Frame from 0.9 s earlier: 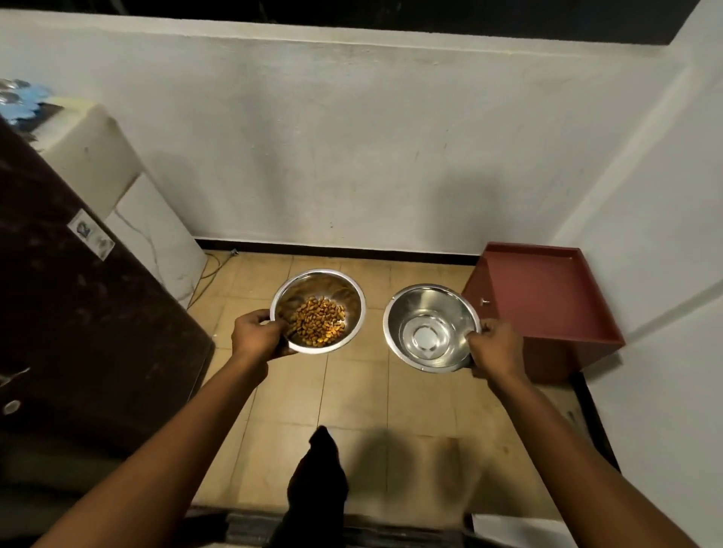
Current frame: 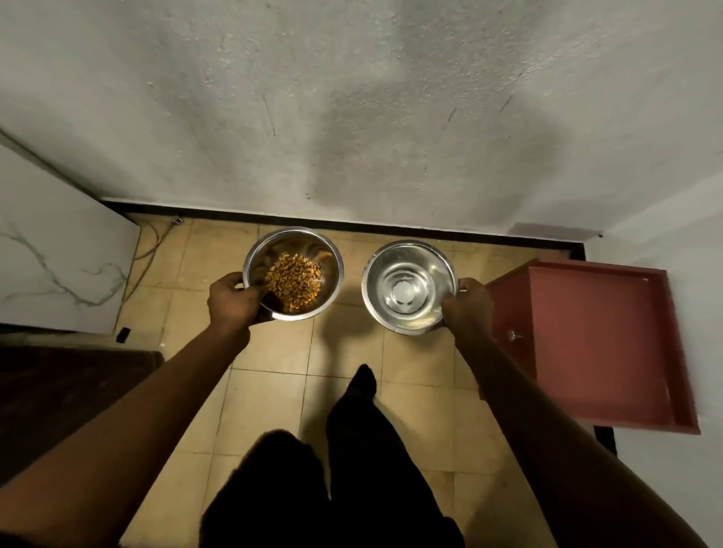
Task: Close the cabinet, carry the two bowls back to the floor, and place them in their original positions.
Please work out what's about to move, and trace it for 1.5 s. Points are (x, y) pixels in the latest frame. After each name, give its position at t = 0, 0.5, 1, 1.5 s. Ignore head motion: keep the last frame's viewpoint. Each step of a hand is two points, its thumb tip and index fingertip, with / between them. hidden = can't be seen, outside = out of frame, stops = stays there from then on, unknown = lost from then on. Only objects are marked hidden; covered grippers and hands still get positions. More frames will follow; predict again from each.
steel bowl with kibble: (294, 275) (319, 254) (318, 270) (322, 272)
steel bowl with water: (409, 287) (386, 264) (375, 277) (376, 281)
left hand: (274, 286)/(261, 276) (305, 265)/(300, 261) (308, 277)/(303, 274) (312, 279)/(309, 275)
right hand: (445, 299)/(443, 289) (406, 275)/(408, 267) (389, 286)/(390, 280) (387, 291)/(392, 284)

